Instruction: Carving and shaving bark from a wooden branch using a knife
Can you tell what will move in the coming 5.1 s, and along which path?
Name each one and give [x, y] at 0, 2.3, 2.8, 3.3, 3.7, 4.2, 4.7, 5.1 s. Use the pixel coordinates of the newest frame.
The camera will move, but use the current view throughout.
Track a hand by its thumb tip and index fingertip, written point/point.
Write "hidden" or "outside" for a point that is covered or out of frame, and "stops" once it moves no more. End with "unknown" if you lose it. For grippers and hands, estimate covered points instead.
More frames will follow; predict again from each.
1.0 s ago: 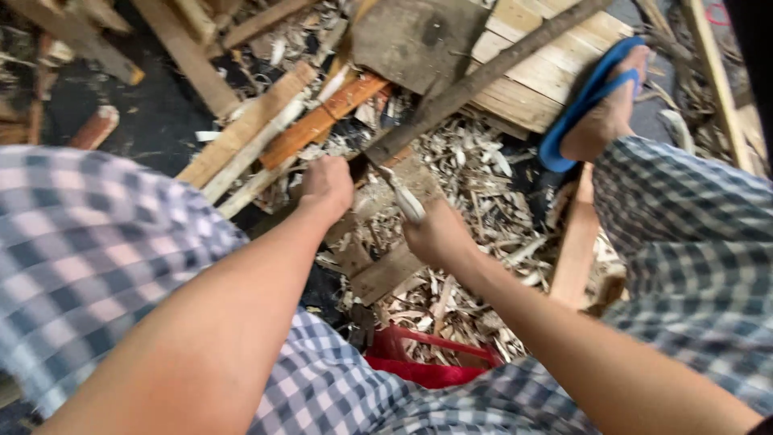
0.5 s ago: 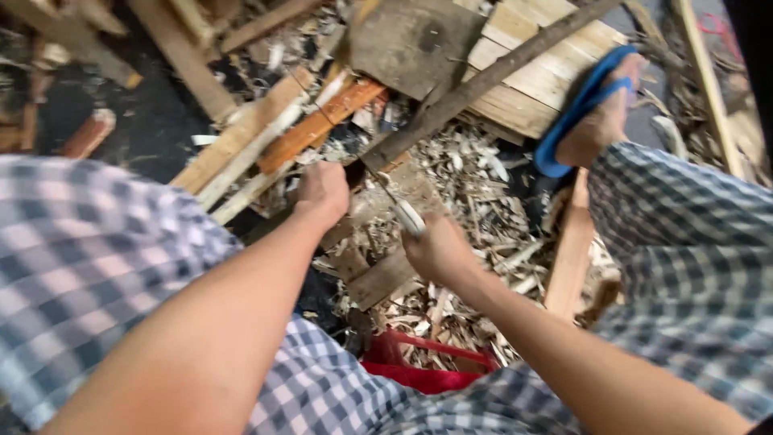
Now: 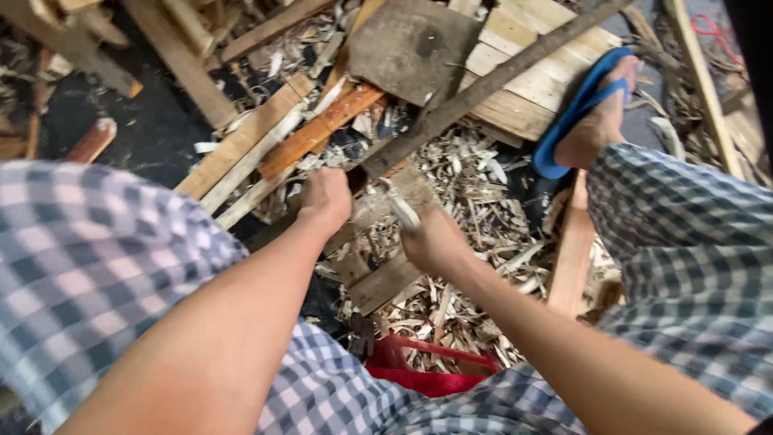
white-handled hand saw: [378, 181] [433, 200] [435, 197] [436, 200] [435, 201] [435, 202] [428, 199] [431, 196]
long bark-covered branch: [442, 117] [442, 132] [442, 132] [442, 132] [443, 125] [439, 124] [423, 134] [415, 140]
right hand: [403, 241]/[411, 241] [451, 263]/[460, 255] [454, 263]/[461, 258] [456, 261]/[464, 256] [450, 263]/[459, 261] [449, 264]/[457, 260] [446, 267]/[454, 261] [452, 264]/[460, 263]

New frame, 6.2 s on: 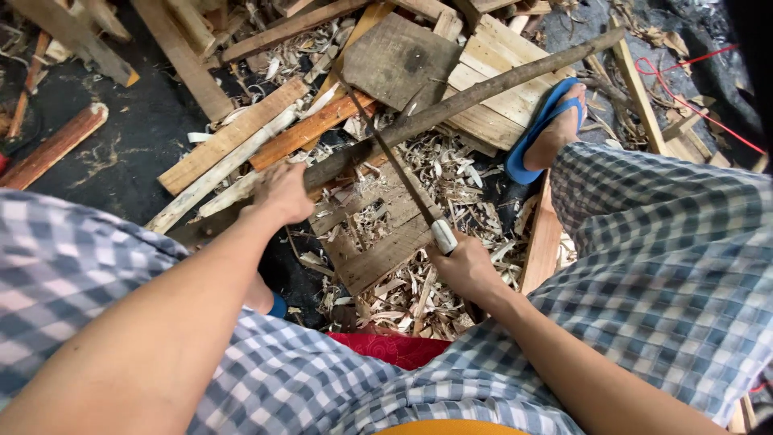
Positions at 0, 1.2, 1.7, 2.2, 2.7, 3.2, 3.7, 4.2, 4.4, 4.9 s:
white-handled hand saw: [409, 187] [388, 193] [385, 201] [390, 194] [387, 203] [390, 205] [367, 181] [380, 195] [362, 170] [378, 200]
long bark-covered branch: [402, 130] [414, 118] [418, 123] [419, 118] [411, 115] [411, 117] [410, 121] [413, 118] [421, 121] [414, 121]
left hand: [301, 206]/[301, 166] [302, 177]/[298, 151] [327, 176]/[323, 170] [318, 177]/[316, 169] [318, 177]/[313, 167] [323, 178]/[316, 176] [321, 179]/[318, 181] stops
right hand: [427, 254]/[433, 253] [423, 262]/[419, 264] [409, 273]/[415, 273] [422, 264]/[420, 267] [421, 276]/[422, 275] [426, 279]/[425, 276] [395, 251]/[402, 254] [397, 261]/[405, 263] [382, 241]/[389, 244] [393, 267]/[399, 268]

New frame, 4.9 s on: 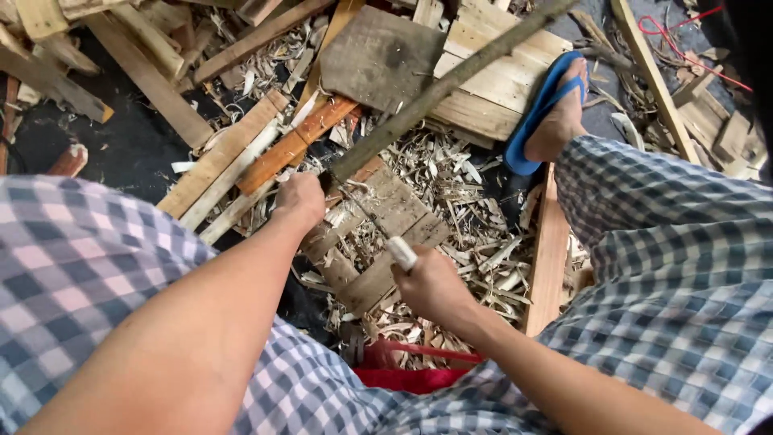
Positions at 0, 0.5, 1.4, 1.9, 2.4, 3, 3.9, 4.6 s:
white-handled hand saw: [366, 213] [357, 198] [352, 187] [359, 194] [358, 197] [379, 214] stops
long bark-covered branch: [395, 127] [405, 134] [405, 140] [405, 135] [405, 138] [389, 131] stops
left hand: [312, 196]/[309, 196] [313, 196]/[312, 201] [320, 202]/[320, 207] [320, 193]/[320, 197] [318, 200]/[316, 204] [308, 200]/[308, 205] [307, 198]/[308, 193] [301, 191]/[299, 195]
right hand: [388, 279]/[395, 279] [386, 267]/[393, 266] [380, 248]/[390, 250] [382, 252]/[392, 252] [384, 255]/[394, 255] [415, 288]/[416, 287] [422, 287]/[422, 278] [422, 292]/[421, 288]

